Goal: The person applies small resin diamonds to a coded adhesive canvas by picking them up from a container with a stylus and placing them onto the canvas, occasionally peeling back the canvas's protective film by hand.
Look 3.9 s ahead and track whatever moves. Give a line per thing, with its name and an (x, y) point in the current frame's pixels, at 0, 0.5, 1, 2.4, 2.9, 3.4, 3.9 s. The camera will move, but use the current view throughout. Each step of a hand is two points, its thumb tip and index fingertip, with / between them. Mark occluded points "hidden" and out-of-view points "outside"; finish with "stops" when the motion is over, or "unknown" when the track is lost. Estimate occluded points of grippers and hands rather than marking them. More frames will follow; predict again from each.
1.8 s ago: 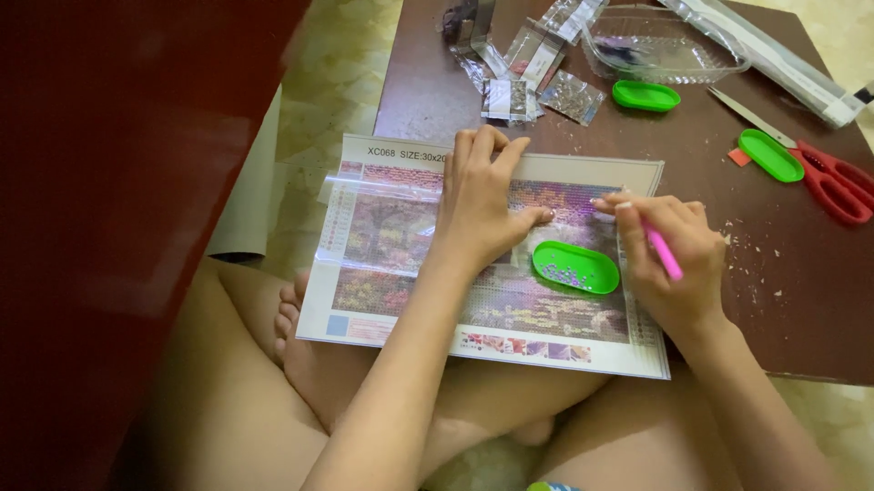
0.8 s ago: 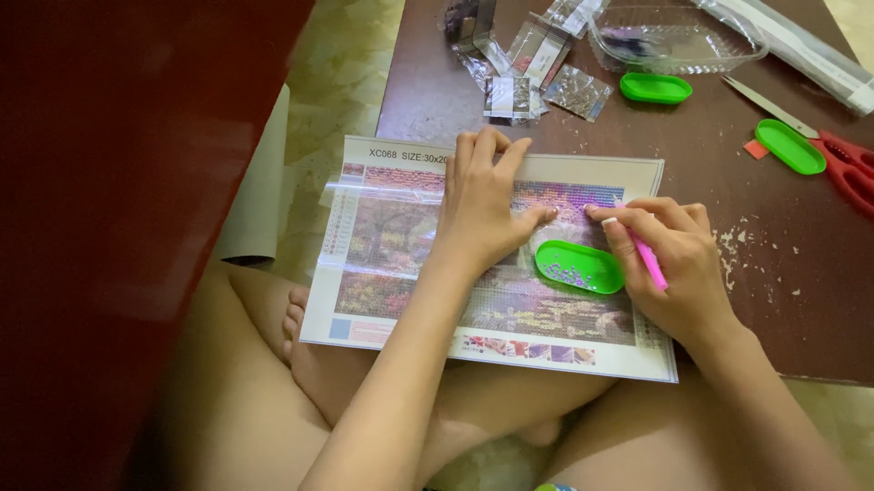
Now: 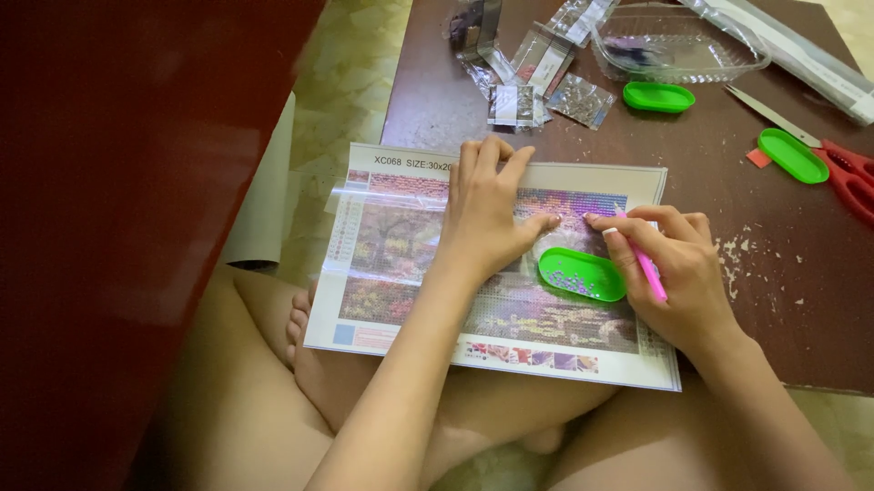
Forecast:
pink stylus pen: (645, 265) (643, 262) (645, 263) (714, 247) (669, 256) (651, 263) (698, 232)
right hand: (609, 238)/(596, 223) (608, 239)/(596, 223) (611, 238)/(597, 220) (681, 217)/(682, 180) (616, 255)/(612, 258) (600, 258)/(597, 274) (639, 229)/(638, 227)

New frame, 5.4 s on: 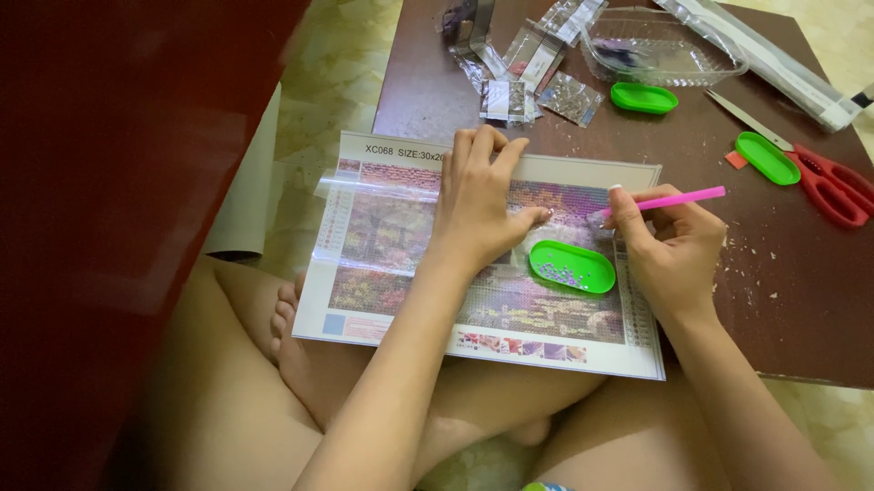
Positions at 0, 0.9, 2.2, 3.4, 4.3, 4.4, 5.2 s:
pink stylus pen: (661, 202) (657, 203) (618, 256) (618, 253) (689, 190) (690, 172) (619, 178)
left hand: (541, 212)/(522, 144) (541, 212)/(520, 145) (541, 213)/(520, 147) (543, 215)/(522, 147) (537, 212)/(526, 162) (535, 213)/(527, 167) (539, 207)/(527, 174)
right hand: (618, 197)/(617, 205) (614, 199)/(614, 204) (582, 243)/(582, 221) (583, 240)/(584, 220) (669, 192)/(672, 147) (665, 181)/(667, 137) (592, 179)/(596, 187)

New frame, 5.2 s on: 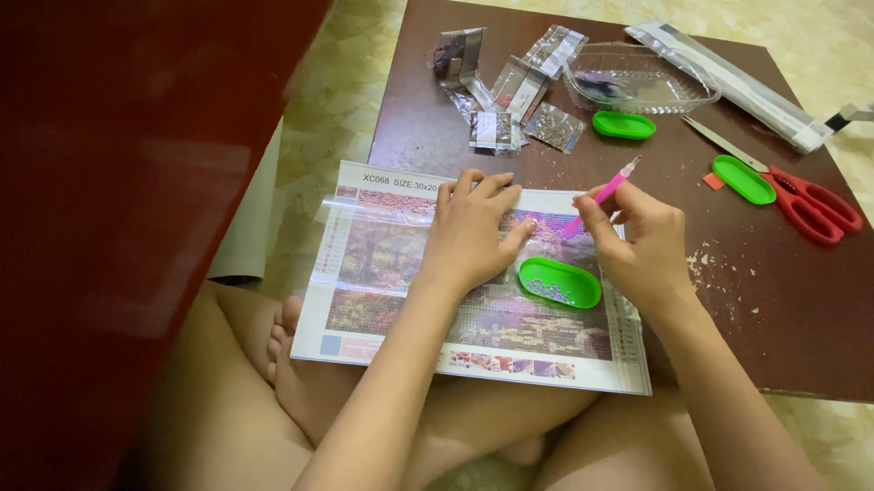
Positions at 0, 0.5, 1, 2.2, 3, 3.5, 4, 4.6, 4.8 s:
pink stylus pen: (602, 196) (597, 199) (625, 183) (629, 184) (597, 174) (591, 183) (700, 194) (593, 181) (552, 178)
left hand: (529, 224)/(517, 193) (528, 224)/(516, 193) (527, 225)/(516, 193) (530, 225)/(518, 192) (529, 225)/(517, 194) (530, 223)/(518, 192) (504, 193)/(508, 171) (465, 182)/(480, 169) (467, 182)/(485, 172)
right hand: (577, 197)/(582, 204) (576, 204)/(581, 211) (601, 185)/(602, 198) (595, 199)/(599, 204) (564, 195)/(569, 196) (558, 203)/(560, 204) (672, 182)/(654, 199) (569, 176)/(568, 177) (531, 177)/(539, 184)

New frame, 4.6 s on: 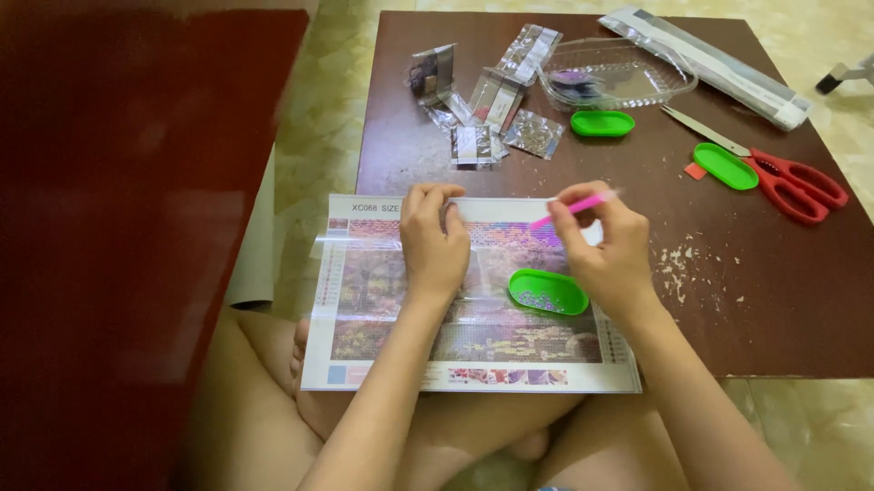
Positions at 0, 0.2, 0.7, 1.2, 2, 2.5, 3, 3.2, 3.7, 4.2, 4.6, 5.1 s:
pink stylus pen: (574, 209) (533, 208) (526, 213) (527, 203) (470, 205) (490, 191) (494, 188) (471, 206) (457, 198) (443, 191) (417, 203) (387, 200)
left hand: (452, 210)/(466, 198) (454, 211)/(470, 200) (454, 203)/(468, 188) (447, 233)/(435, 199) (457, 257)/(424, 210) (456, 254)/(424, 213) (455, 253)/(423, 211) (454, 255)/(419, 206) (464, 263)/(360, 192) (466, 271)/(341, 192) (460, 271)/(338, 192) (444, 272)/(328, 189)
right hand: (550, 205)/(550, 205) (513, 208)/(522, 213) (509, 216)/(516, 221) (508, 199)/(510, 210) (454, 202)/(464, 210) (473, 187)/(483, 195) (480, 183)/(485, 193) (457, 201)/(465, 209) (440, 196)/(450, 199) (424, 193)/(435, 194) (403, 206)/(411, 209) (374, 208)/(376, 205)

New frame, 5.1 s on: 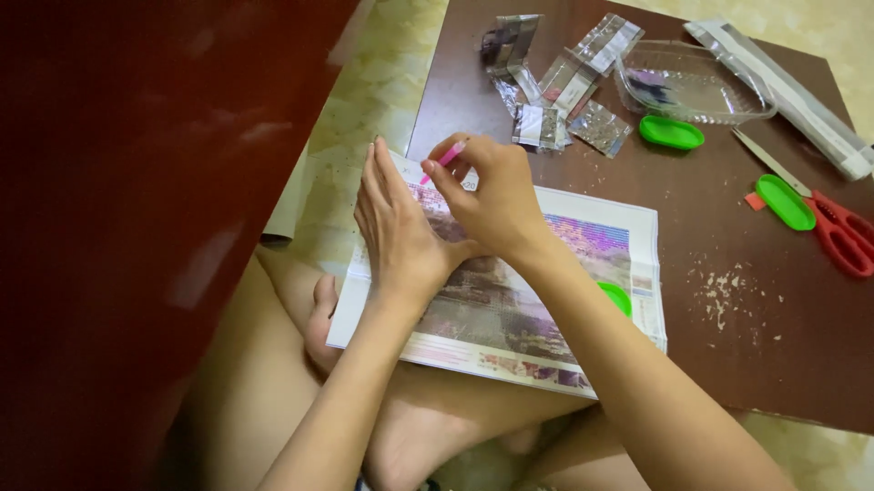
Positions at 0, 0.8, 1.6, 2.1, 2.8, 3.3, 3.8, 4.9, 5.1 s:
pink stylus pen: (442, 162) (596, 142) (703, 228) (716, 228) (730, 229) (711, 244) (670, 249) (620, 284) (670, 267)
green tray with diamonds: (594, 296) (594, 296) (594, 296) (594, 296) (594, 296) (597, 294) (560, 232) (544, 246) (558, 264)
left hand: (483, 248)/(380, 141) (484, 244)/(375, 134) (470, 185)/(382, 137) (412, 212)/(367, 186) (588, 287)/(596, 231) (586, 323)/(593, 267) (555, 259)/(546, 199) (540, 270)/(535, 218) (550, 288)/(554, 245)
right hand: (428, 168)/(430, 166) (574, 127)/(568, 132) (700, 215)/(685, 226) (718, 216)/(701, 226) (748, 216)/(718, 225) (716, 231)/(685, 242) (640, 237)/(620, 234) (580, 284)/(591, 284) (639, 263)/(630, 250)

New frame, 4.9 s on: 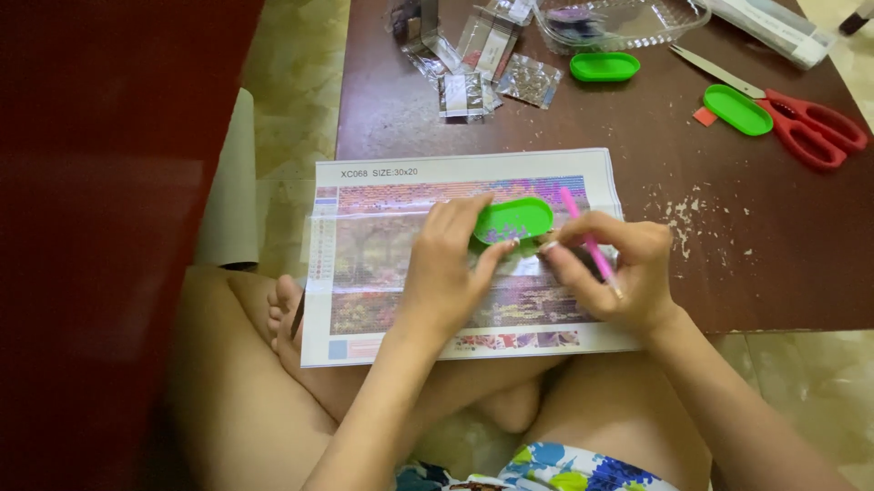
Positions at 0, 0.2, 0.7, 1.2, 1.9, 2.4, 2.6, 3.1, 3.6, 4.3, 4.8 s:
pink stylus pen: (590, 243) (635, 215) (668, 187) (662, 184) (661, 175) (571, 233) (578, 228) (636, 215) (638, 227) (584, 280) (579, 293)
green tray with diamonds: (512, 221) (530, 236) (538, 238) (535, 242) (533, 248) (534, 250) (537, 245) (585, 232) (588, 246) (539, 295) (535, 290)
clear protective film: (455, 247) (465, 249) (468, 247) (468, 247) (468, 247) (468, 247) (468, 247) (468, 247) (468, 247) (474, 248) (478, 252)
left hand: (511, 246)/(494, 196) (525, 262)/(519, 218) (539, 256)/(528, 225) (531, 263)/(517, 223) (479, 230)/(478, 206) (465, 231)/(468, 206) (468, 236)/(469, 210) (475, 245)/(477, 216) (476, 249)/(480, 217) (464, 246)/(461, 213) (483, 244)/(478, 193)
right hand: (551, 252)/(562, 249) (603, 218)/(594, 206) (663, 181)/(648, 158) (644, 190)/(641, 164) (631, 205)/(612, 193) (546, 282)/(549, 234) (552, 277)/(555, 230) (595, 264)/(612, 225) (601, 279)/(610, 230) (560, 329)/(557, 276) (560, 321)/(547, 268)

